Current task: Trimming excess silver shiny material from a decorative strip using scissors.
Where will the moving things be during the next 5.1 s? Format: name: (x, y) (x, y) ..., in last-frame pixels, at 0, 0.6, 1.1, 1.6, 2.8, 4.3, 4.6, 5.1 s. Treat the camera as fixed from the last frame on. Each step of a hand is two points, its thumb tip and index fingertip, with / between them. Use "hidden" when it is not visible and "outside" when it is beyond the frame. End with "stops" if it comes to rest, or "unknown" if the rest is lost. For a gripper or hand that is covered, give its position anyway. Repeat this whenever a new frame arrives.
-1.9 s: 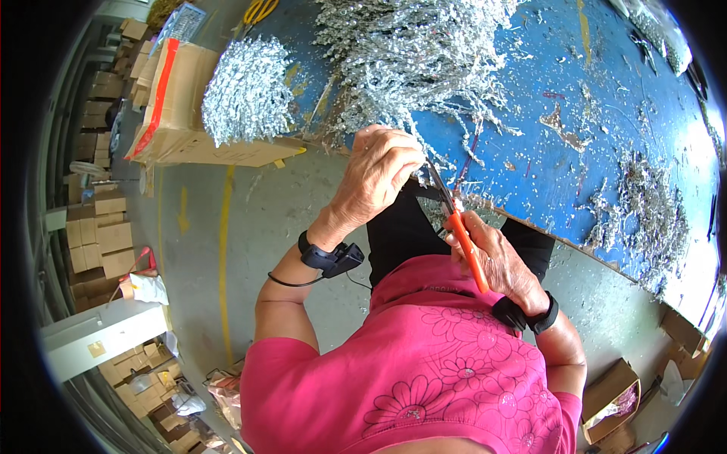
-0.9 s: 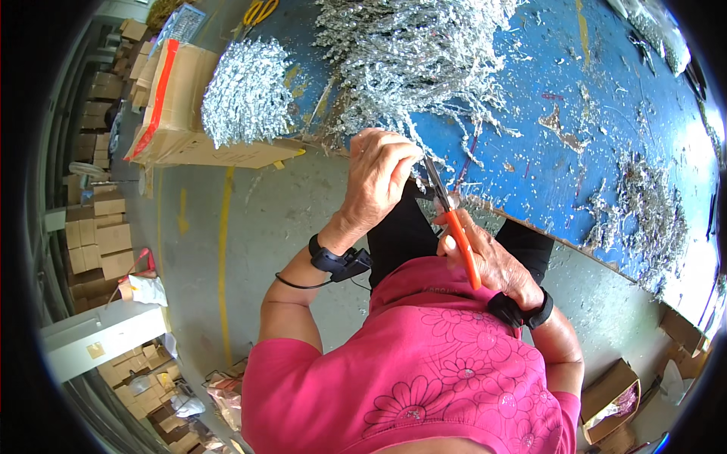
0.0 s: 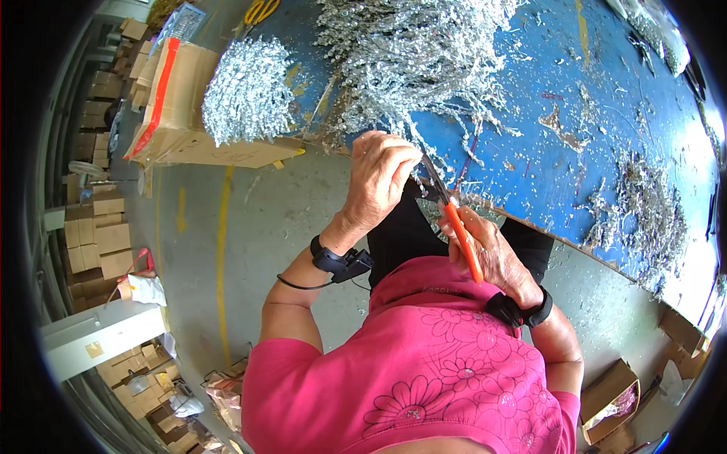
red-handled scissors: (452, 213) (522, 242) (512, 232) (516, 234) (528, 243) (640, 222) stops
silver tinsel bundle: (412, 143) (401, 140) (397, 141) (382, 146) hidden hidden hidden hidden
silver tinsel bundle: hidden hidden hidden hidden hidden (507, 58) (563, 63) outside
left hand: (416, 159)/(416, 154) (369, 91)/(359, 93) (378, 100)/(358, 99) (343, 113)/(340, 104) (366, 107)/(359, 91) outside (581, 6)/outside outside
right hand: (444, 237)/(444, 226) (514, 259)/(503, 247) (504, 248)/(494, 240) (508, 247)/(496, 240) (537, 282)/(501, 237) (596, 218)/(608, 206) (508, 106)/(551, 41) (516, 166)/(521, 145)

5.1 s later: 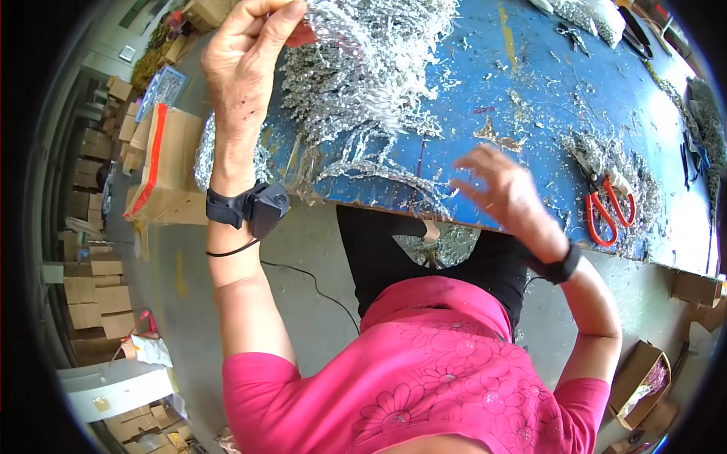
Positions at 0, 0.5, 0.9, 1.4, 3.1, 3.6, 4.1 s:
red-handled scissors: (601, 195) (601, 195) (601, 195) (601, 195) (611, 208) (570, 293) (526, 291)
silver tinsel bundle: (346, 40) (439, 42) (465, 172) (472, 197) (485, 207) (478, 208) (492, 212)
left hand: (281, 13)/(280, 2) outside (388, 158)/(390, 149) (402, 187)/(406, 181) (404, 191)/(410, 189) (390, 186)/(399, 178) (509, 230)/(523, 207)
right hand: (461, 181)/(462, 162) (449, 138)/(484, 57) (523, 214)/(518, 189) (543, 219)/(535, 191) (616, 224)/(625, 203) (548, 308)/(553, 286) (510, 302)/(522, 277)

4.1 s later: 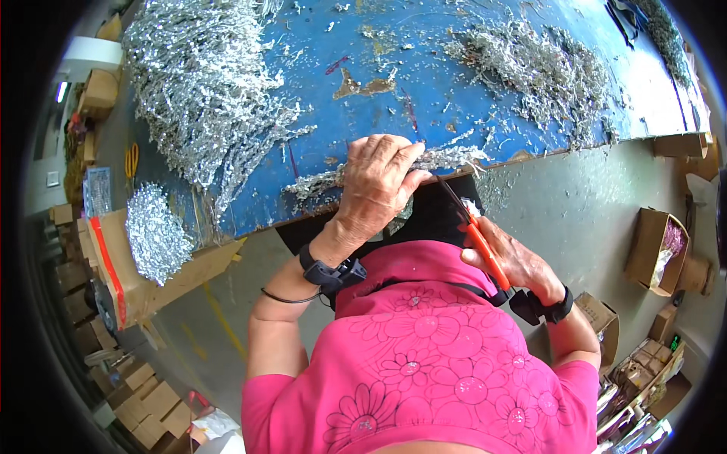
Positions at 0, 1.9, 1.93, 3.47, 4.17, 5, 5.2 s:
red-handled scissors: (475, 233) (459, 231) (459, 231) (475, 224) (459, 224) (463, 227) (461, 218)
silver tinsel bundle: (392, 168) (341, 178) stops
left hand: (423, 176)/(423, 146) (412, 179)/(426, 171) (412, 179)/(425, 171) (410, 179)/(427, 164) (404, 178)/(421, 170) (407, 185)/(421, 177) (409, 187)/(423, 178)
right hand: (460, 253)/(468, 215) (445, 240)/(442, 235) (445, 240)/(443, 234) (459, 234)/(455, 233) (438, 237)/(435, 224) (445, 239)/(445, 233) (441, 230)/(437, 226)

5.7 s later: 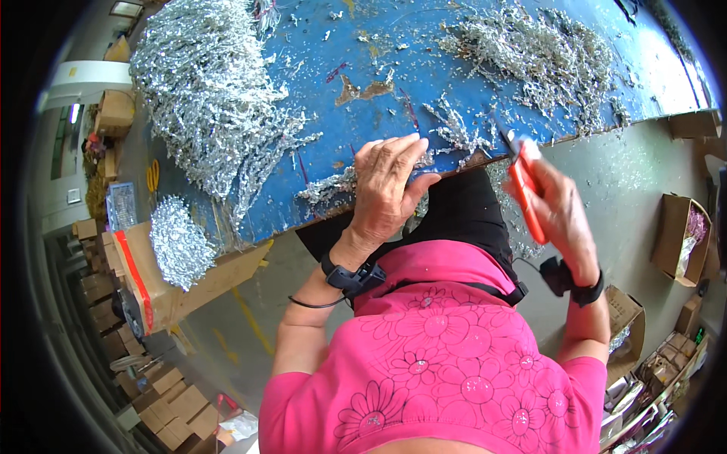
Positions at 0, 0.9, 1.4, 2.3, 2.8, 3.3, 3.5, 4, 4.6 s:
red-handled scissors: (519, 176) (504, 110) stops
silver tinsel bundle: (346, 184) (365, 180) (372, 183) (175, 286) hidden hidden hidden hidden hidden
silver tinsel bundle: (264, 166) (264, 166) (264, 166) (264, 166) (264, 166) (268, 173) (245, 186) (235, 162) (223, 175)
left hand: (430, 174)/(426, 142) (313, 199)/(307, 194) (307, 206)/(303, 202) (145, 274)/(146, 269) (157, 221)/(155, 214) (247, 215)/(237, 210) (222, 225)/(213, 218) (198, 178)/(173, 167) (203, 184)/(172, 164)
right hand: (507, 185)/(520, 180) (436, 167)/(417, 149) (458, 159)/(441, 135) (443, 159)/(435, 147) (432, 171)/(424, 154) (470, 89)/(457, 69) (440, 130)/(428, 106) (279, 188)/(261, 141) (304, 199)/(273, 103)

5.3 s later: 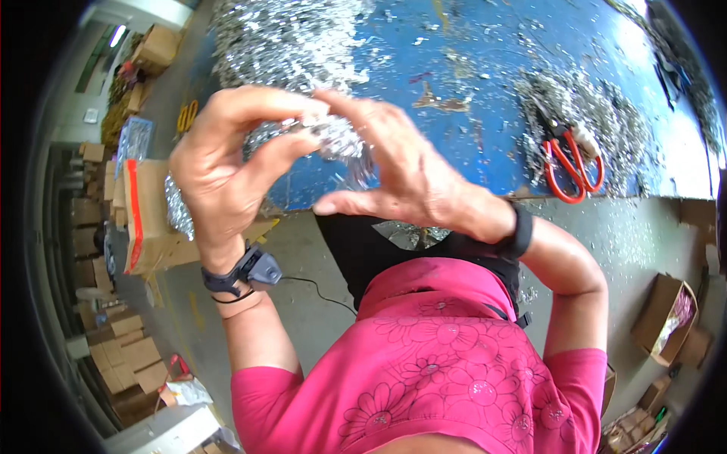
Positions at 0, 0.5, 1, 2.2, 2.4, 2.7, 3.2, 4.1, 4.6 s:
red-handled scissors: (567, 151) (567, 151) (567, 151) (563, 158) (555, 153) (568, 155) (583, 216) (504, 231) (503, 230)
silver tinsel bundle: (341, 138) (425, 182) (425, 178) (442, 175) (436, 176) (443, 175) (436, 174) (406, 179) (407, 177)
left hand: (307, 134)/(292, 104) (354, 192)/(352, 186) (354, 183)/(351, 176) (361, 183)/(360, 178) (356, 185)/(355, 179) (361, 182)/(362, 177) (341, 170)/(344, 157) (471, 184)/(482, 171) (471, 186)/(485, 176)
right hand: (326, 210)/(322, 99) (485, 191)/(473, 164) (499, 183)/(491, 158) (580, 176)/(586, 148) (572, 167)/(579, 139) (582, 169)/(588, 150) (595, 223)/(559, 210) (482, 258)/(485, 242) (485, 245)/(484, 245)

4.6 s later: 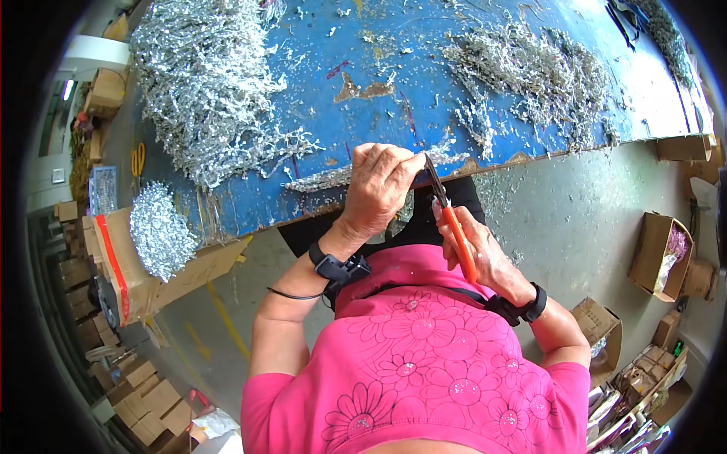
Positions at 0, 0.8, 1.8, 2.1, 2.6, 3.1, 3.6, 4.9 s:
red-handled scissors: (450, 216) (452, 209) (453, 222) (451, 218) (450, 213) (457, 211) (483, 202) (440, 182)
silver tinsel bundle: (346, 176) (340, 177) (334, 178) (332, 177) (333, 175) (333, 175) (334, 172) (373, 170)
left hand: (412, 171)/(423, 159) (411, 175)/(424, 164) (411, 171)/(417, 165) (410, 172)/(418, 166) (410, 174)/(421, 171) (412, 173)/(421, 169) (417, 171)/(420, 153) (303, 192)/(301, 188)
right hand: (440, 230)/(443, 227) (440, 229)/(455, 220) (444, 243)/(454, 234) (441, 238)/(449, 227) (439, 238)/(453, 216) (444, 228)/(459, 221) (479, 218)/(489, 190) (461, 194)/(445, 160)

